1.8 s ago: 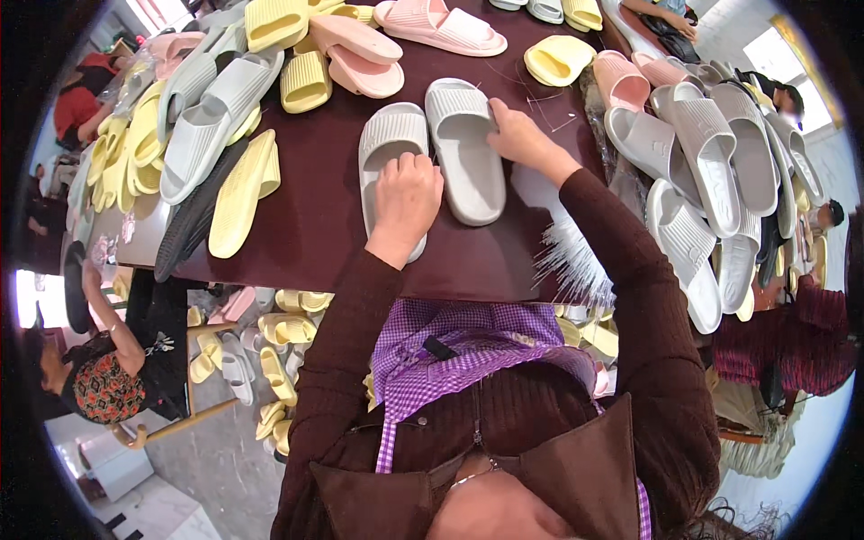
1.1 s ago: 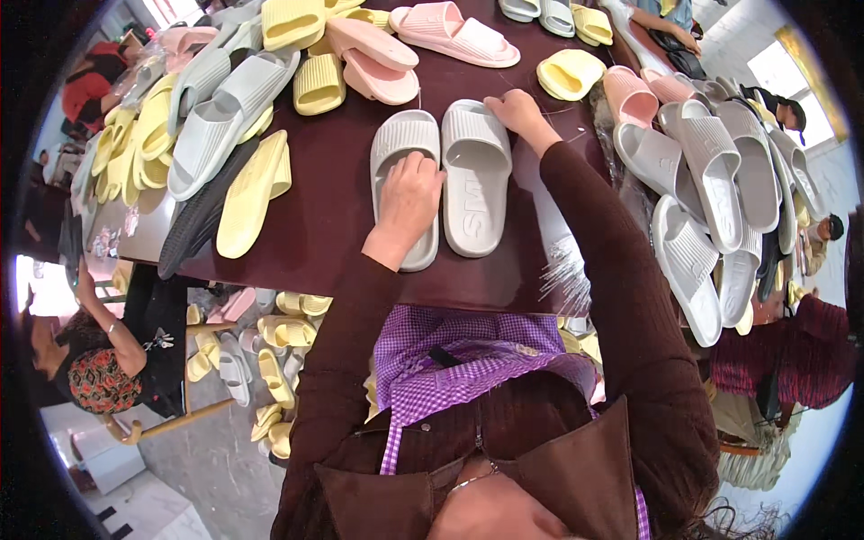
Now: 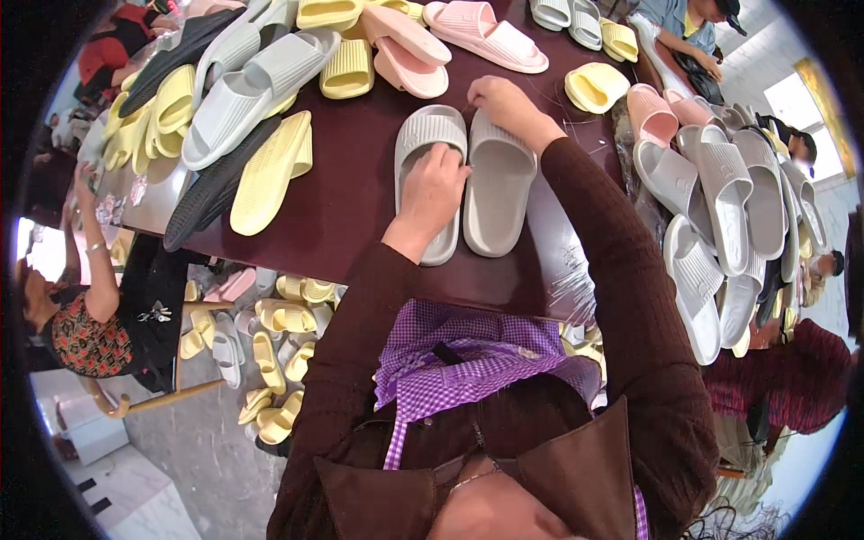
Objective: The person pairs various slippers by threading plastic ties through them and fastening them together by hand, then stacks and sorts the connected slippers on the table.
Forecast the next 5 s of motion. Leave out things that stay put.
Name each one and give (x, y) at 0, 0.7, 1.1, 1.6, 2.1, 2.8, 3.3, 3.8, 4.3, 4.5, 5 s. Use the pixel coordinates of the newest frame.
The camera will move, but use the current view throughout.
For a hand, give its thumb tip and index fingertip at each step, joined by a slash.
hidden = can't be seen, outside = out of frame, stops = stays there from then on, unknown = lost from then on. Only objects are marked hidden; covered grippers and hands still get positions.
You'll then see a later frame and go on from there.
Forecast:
gray slide slipper: (429, 178) (430, 204) (413, 207) (415, 212) (418, 209) (420, 208) (412, 201) (413, 203) (463, 206) (463, 206) (434, 214)
gray slide slipper: (499, 182) (490, 242) (483, 256) (487, 258) (489, 258) (490, 259) (493, 260) stops
thin clear plastic tie: hidden (504, 138) (527, 156) (534, 159) (530, 160) (532, 164) (530, 171) (532, 187) (532, 163) (534, 179) (534, 179)
left hand: (468, 174)/(459, 171) (485, 138)/(486, 126) (510, 159)/(507, 157) (521, 160)/(523, 161) (519, 163)/(520, 160) (515, 165)/(518, 161) (514, 168)/(517, 168) (516, 179)/(518, 178) (484, 157)/(479, 141) (402, 168)/(390, 152) (399, 194)/(394, 172)
right hand: (475, 106)/(470, 102) (511, 135)/(506, 130) (526, 157)/(525, 152) (527, 166)/(526, 160) (527, 169)/(526, 163) (527, 171)/(528, 166) (524, 179)/(528, 169) (529, 186)/(532, 169) (542, 165)/(547, 152) (576, 175)/(563, 162) (588, 252)/(540, 232)

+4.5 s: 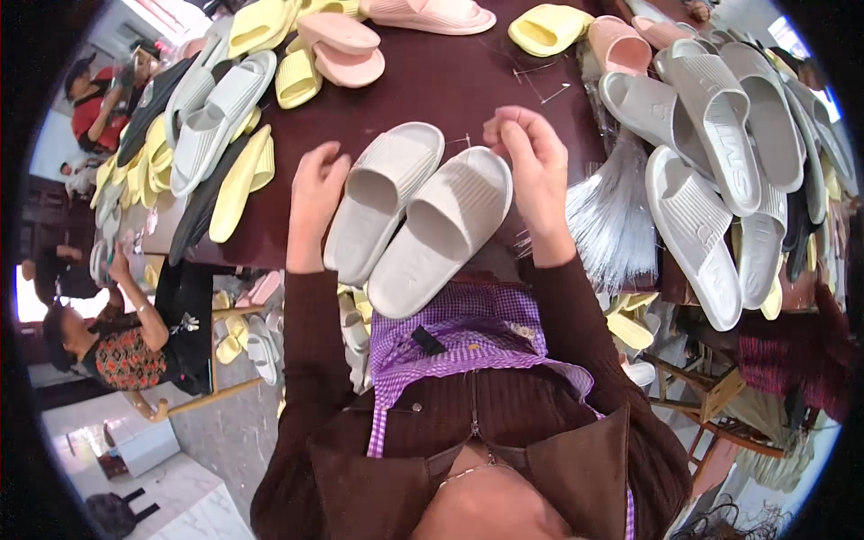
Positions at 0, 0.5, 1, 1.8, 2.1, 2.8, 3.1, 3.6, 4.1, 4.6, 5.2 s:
gray slide slipper: (381, 200) (385, 196) (401, 197) (750, 26) (768, 97) hidden hidden hidden hidden hidden hidden
gray slide slipper: (443, 232) (443, 232) (474, 189) hidden (791, 92) hidden hidden hidden hidden hidden hidden
yellow slide slipper: (242, 182) (242, 182) (242, 182) (242, 182) (242, 182) (248, 200) (267, 191) (272, 189) (302, 157) (439, 60) (461, 32)
gray slide slipper: (197, 148) (197, 148) (197, 148) (197, 148) (197, 148) (197, 148) (197, 148) (197, 148) (197, 148) (199, 157) (261, 2)
gray slide slipper: (240, 86) (240, 86) (240, 86) (240, 86) (240, 86) (240, 86) (240, 86) (240, 86) (240, 86) (260, 96) outside
left hand: (344, 158)/(335, 146) (355, 183)/(350, 163) (377, 185)/(371, 169) (353, 163)/(363, 163) (330, 173)/(334, 168) (198, 251)/(185, 255) (230, 234)/(224, 239) (225, 255)/(215, 255) (226, 252)/(214, 250) (242, 138)/(236, 130) (249, 27)/(242, 22)
right hand: (506, 123)/(493, 113) (514, 205)/(461, 193) (422, 196)/(447, 182) unknown

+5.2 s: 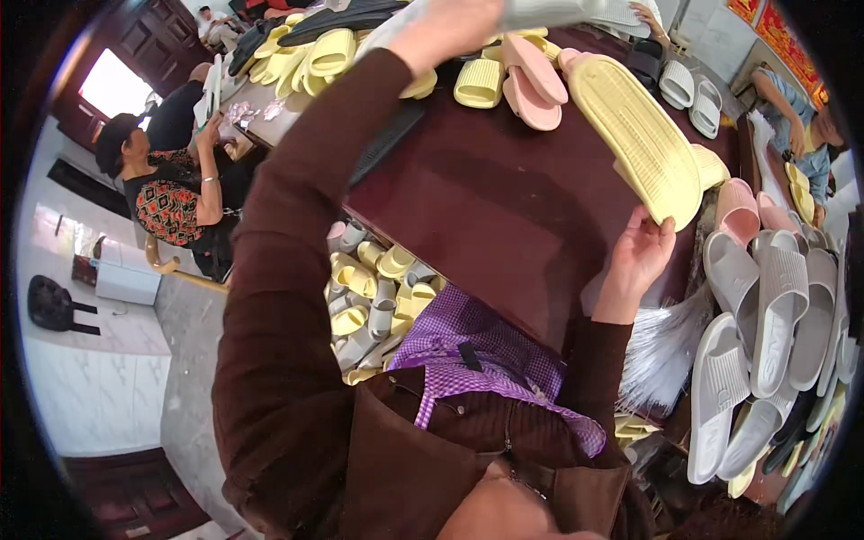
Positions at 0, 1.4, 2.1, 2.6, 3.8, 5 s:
yellow slide slipper: (635, 139) (619, 146) (577, 146) (534, 196) (486, 277) (361, 140)
gray slide slipper: (516, 13) (481, 135) (461, 148) (461, 148) (461, 148) (557, 135)
gray slide slipper: (574, 9) (564, 140) (536, 163) (536, 163) (536, 163) (614, 174)
black slide slipper: (389, 139) (389, 139) (348, 172) (419, 167) (472, 150) (472, 150)
left hand: (487, 23)/(484, 14) (492, 179)/(504, 132) (321, 168)/(325, 165) (410, 180)/(382, 151) (431, 290)/(454, 272) (445, 188)/(441, 162)
right hand: (673, 221)/(666, 206) (649, 221)/(641, 211) (637, 207)/(630, 194) (603, 235)/(618, 216) (617, 268)/(615, 251) (636, 210)/(654, 197)

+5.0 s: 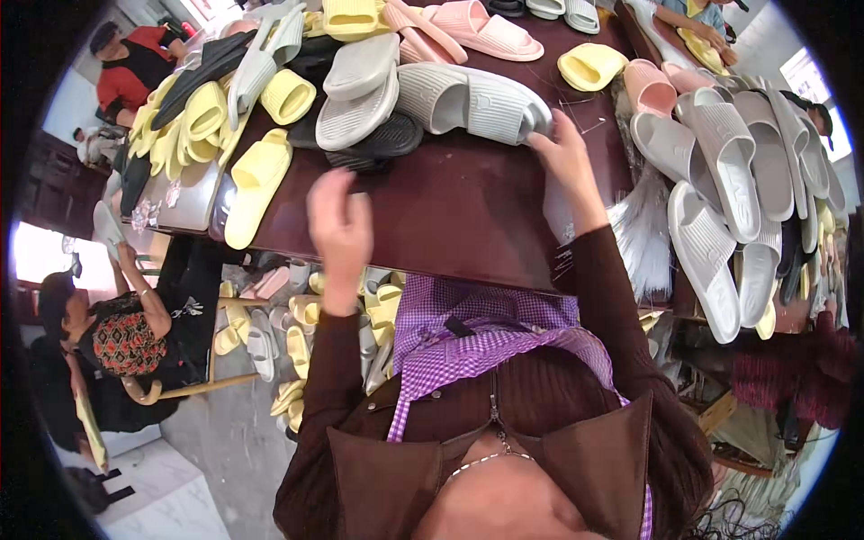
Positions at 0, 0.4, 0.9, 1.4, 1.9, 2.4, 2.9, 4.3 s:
gray slide slipper: (435, 97) (487, 105) (500, 223) (411, 233) (465, 216) (555, 222) (515, 187) (527, 199)
gray slide slipper: (505, 108) (587, 132) (600, 187) (519, 144) (498, 148) (498, 148) (486, 136) (462, 189)
left hand: (352, 198)/(336, 176) (410, 177)/(405, 158) (450, 211)/(455, 196) (368, 290)/(369, 273) (462, 275)/(473, 256) (451, 221)/(455, 221) (462, 150)/(451, 134) (540, 292)/(544, 278)
right hand: (541, 130)/(553, 111) (634, 134)/(634, 126) (637, 154)/(630, 149) (556, 90)/(556, 87) (512, 225)/(505, 199) (609, 172)/(585, 156) (557, 145)/(557, 138) (570, 322)/(568, 312)

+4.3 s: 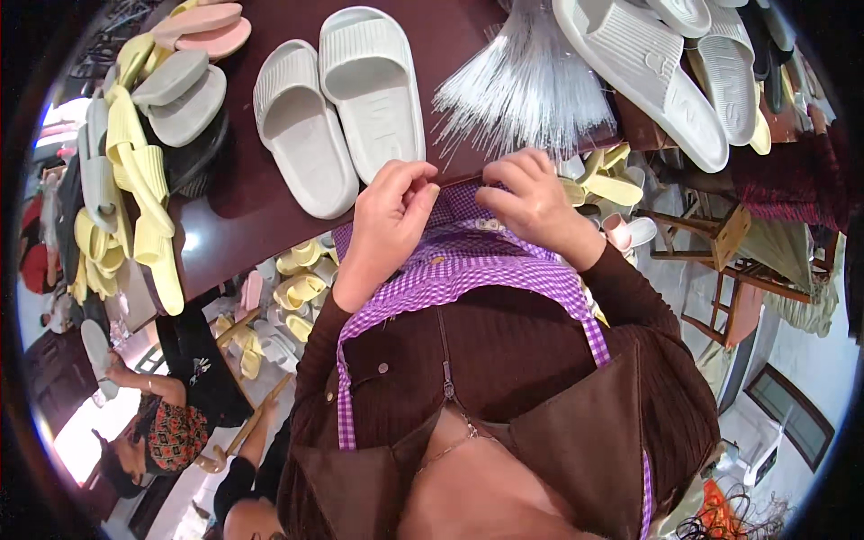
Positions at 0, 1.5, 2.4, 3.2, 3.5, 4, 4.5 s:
gray slide slipper: (371, 97) (371, 97) (371, 97) (371, 97) (371, 97) (371, 97) (396, 86)
thin clear plastic tie: hidden hidden (350, 221) (349, 137) (358, 137) (361, 97) outside
left hand: (434, 189)/(431, 170) (237, 229)/(240, 223) (311, 249)/(304, 243) (349, 200)/(342, 197) (347, 186)/(344, 180) (342, 125)/(339, 125) (341, 115)/(337, 116)
right hand: (498, 201)/(487, 192) (506, 94)/(502, 51) (405, 182)/(392, 173) (377, 110)/(388, 104) (382, 108)/(390, 103) (382, 64)/(384, 60) (378, 6)/(394, 3)

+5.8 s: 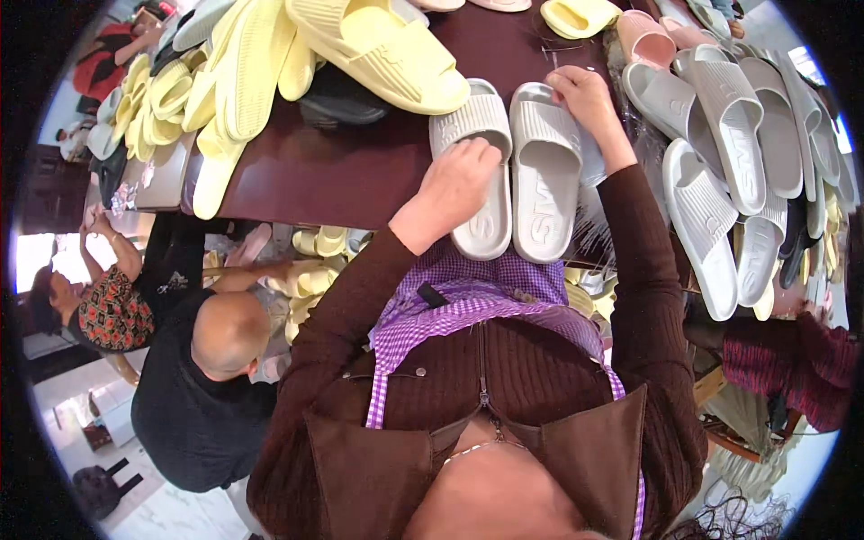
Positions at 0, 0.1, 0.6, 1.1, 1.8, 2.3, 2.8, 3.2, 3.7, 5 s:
gray slide slipper: (545, 170) (544, 171) (546, 174) (545, 186) (543, 195) (540, 198) (540, 196) (543, 201) (549, 199) (635, 131)
gray slide slipper: (473, 162) (473, 163) (476, 163) (478, 178) (484, 189) (482, 191) (482, 190) (482, 193) (490, 191) (563, 187)
thin clear plastic tie: (553, 61) (545, 58) (489, 75) (519, 66) (525, 80) (515, 85) (515, 87) (516, 93) (530, 81) hidden
left hand: (489, 174)/(493, 168) (487, 162)/(493, 155) (489, 158)/(498, 149) (516, 81)/(516, 76) (511, 83)/(512, 83) (502, 81)/(508, 83) (503, 83)/(509, 87) (505, 87)/(508, 92) (516, 83)/(520, 84) (406, 112)/(407, 91)
right hand: (551, 76)/(549, 82) (543, 74)/(540, 79) (514, 83)/(505, 80) (525, 80)/(520, 73) (537, 90)/(535, 81) (531, 97)/(526, 87) (531, 98)/(526, 89) (529, 101)/(525, 93) (543, 92)/(542, 82) (588, 164)/(603, 170)

